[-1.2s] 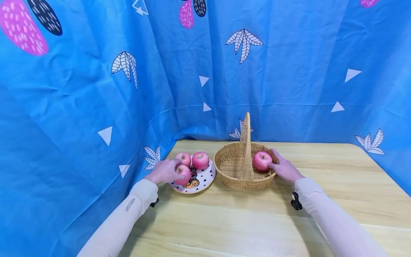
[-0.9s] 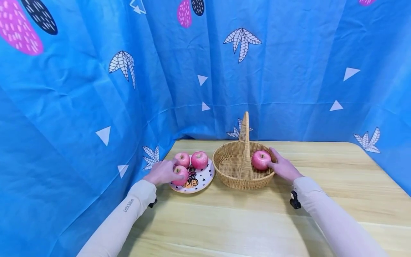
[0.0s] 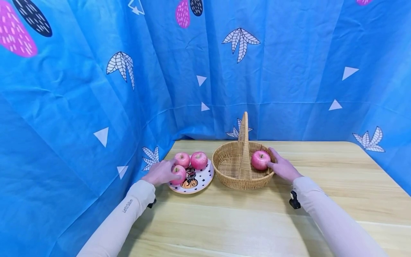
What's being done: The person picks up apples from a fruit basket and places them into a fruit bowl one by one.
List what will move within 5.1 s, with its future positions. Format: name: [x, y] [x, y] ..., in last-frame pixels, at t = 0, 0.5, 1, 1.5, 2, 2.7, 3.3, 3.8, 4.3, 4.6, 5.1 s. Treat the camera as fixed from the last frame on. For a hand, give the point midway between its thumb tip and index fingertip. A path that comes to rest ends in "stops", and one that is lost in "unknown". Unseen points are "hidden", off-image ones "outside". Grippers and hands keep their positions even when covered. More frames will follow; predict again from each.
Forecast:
left hand: [177, 171] [178, 171] [182, 163] [194, 157] [200, 155] [218, 148] [231, 148] [239, 149] [246, 152] [253, 153] [257, 160]

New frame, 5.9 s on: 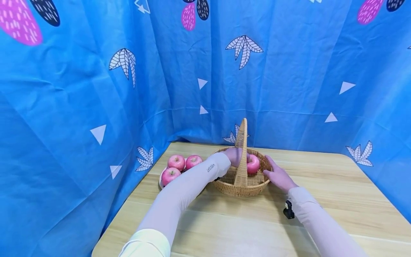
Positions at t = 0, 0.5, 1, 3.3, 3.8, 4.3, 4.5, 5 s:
pink-red apple: [251, 164] [252, 165] [252, 166] hidden hidden [249, 164] [248, 162] [241, 156]

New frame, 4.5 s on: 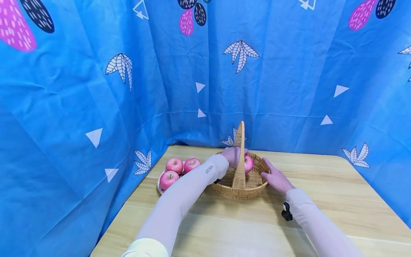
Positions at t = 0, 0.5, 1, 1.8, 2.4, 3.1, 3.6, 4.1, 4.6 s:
pink-red apple: [245, 164] [239, 158] [230, 155] [221, 160] [208, 166] [194, 176] [190, 181] stops
left hand: [243, 161] [238, 160] [230, 155] [220, 159] [207, 166] [194, 174] [190, 179] stops

